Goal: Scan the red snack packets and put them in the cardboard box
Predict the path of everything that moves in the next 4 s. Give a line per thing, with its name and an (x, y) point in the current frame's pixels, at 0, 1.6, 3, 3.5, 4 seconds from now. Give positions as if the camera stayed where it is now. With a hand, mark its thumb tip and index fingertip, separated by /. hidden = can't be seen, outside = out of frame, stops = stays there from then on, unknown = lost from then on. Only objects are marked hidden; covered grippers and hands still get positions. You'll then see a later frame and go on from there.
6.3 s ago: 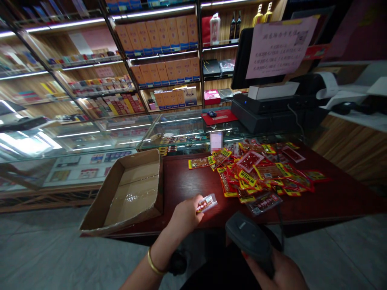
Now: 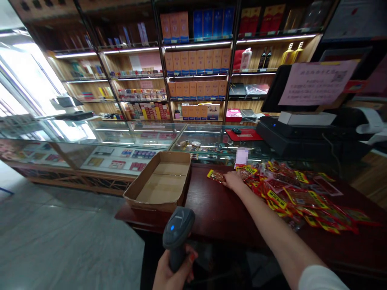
gray handheld barcode scanner: hidden (204, 215) hidden hidden (196, 213)
red snack packet with yellow ends: (217, 177) (233, 197) (171, 169) stops
red snack packet with yellow ends: (245, 172) (245, 172) (239, 176) (227, 182) (222, 185)
right hand: (223, 183)/(223, 178) (238, 195)/(235, 191) (241, 173)/(235, 171) (233, 177)/(229, 178) (228, 192)/(225, 187)

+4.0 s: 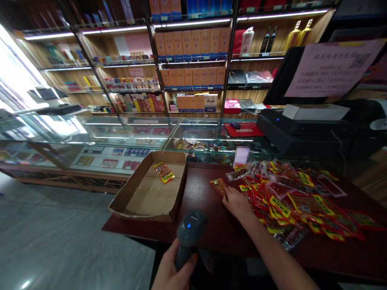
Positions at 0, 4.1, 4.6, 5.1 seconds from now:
red snack packet with yellow ends: (220, 188) (158, 171) stops
clear packet of dark red snacks: (236, 175) (230, 177) (212, 196) (210, 194)
right hand: (226, 196)/(223, 190) (230, 176)/(227, 172) (220, 202)/(214, 190) (217, 202)/(214, 193)

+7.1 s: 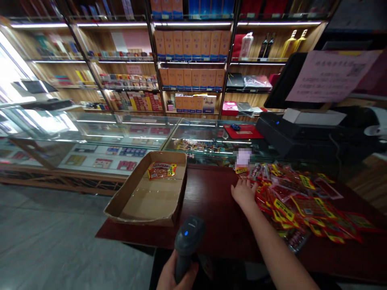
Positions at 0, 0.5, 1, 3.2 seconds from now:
long red snack packet with yellow ends: hidden (220, 187) (216, 199) (158, 165)
red snack packet with yellow edges: hidden (251, 202) (251, 202) (230, 207)
right hand: (233, 186)/(237, 180) (227, 198)/(227, 186) (225, 204)/(222, 188) (215, 214)/(214, 200)

